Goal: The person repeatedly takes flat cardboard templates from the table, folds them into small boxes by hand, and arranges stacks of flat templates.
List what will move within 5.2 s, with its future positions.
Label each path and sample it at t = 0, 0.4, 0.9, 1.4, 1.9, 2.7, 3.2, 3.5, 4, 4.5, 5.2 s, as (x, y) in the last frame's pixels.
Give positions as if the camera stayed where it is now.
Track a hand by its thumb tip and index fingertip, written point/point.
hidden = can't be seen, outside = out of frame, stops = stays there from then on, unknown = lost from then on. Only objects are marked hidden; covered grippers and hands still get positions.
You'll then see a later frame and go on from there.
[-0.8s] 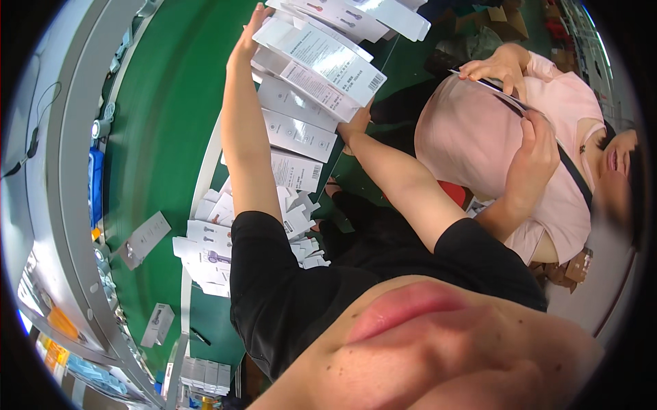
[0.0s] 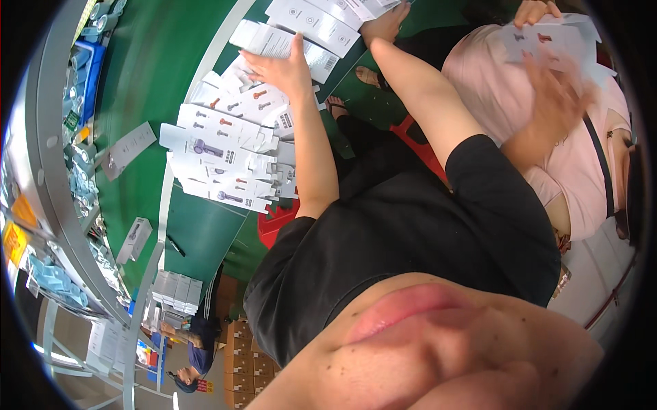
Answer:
stack of flat white box templates: (282, 49) (277, 41) (314, 18) outside outside outside outside outside outside hidden hidden
stack of flat white box templates: (313, 23) (313, 23) outside outside outside outside outside outside outside hidden hidden
bundle of printed white box templates: (262, 106) (262, 106) (262, 106) (262, 106) (262, 106) (262, 106) (262, 106) (229, 167) (252, 246) (276, 266) (282, 259)
left hand: (295, 47)/(245, 55) (288, 31)/(239, 48) (302, 10)/(290, 13) outside (351, 13)/(324, 1) unknown
right hand: (377, 7)/outside (371, 11)/outside (372, 4)/outside (382, 8)/outside (388, 5)/outside (267, 74)/(279, 41) (244, 119)/(255, 84) (243, 158)/(231, 121) (292, 253)/(249, 240) (284, 288)/(261, 279) (284, 272)/(260, 245)

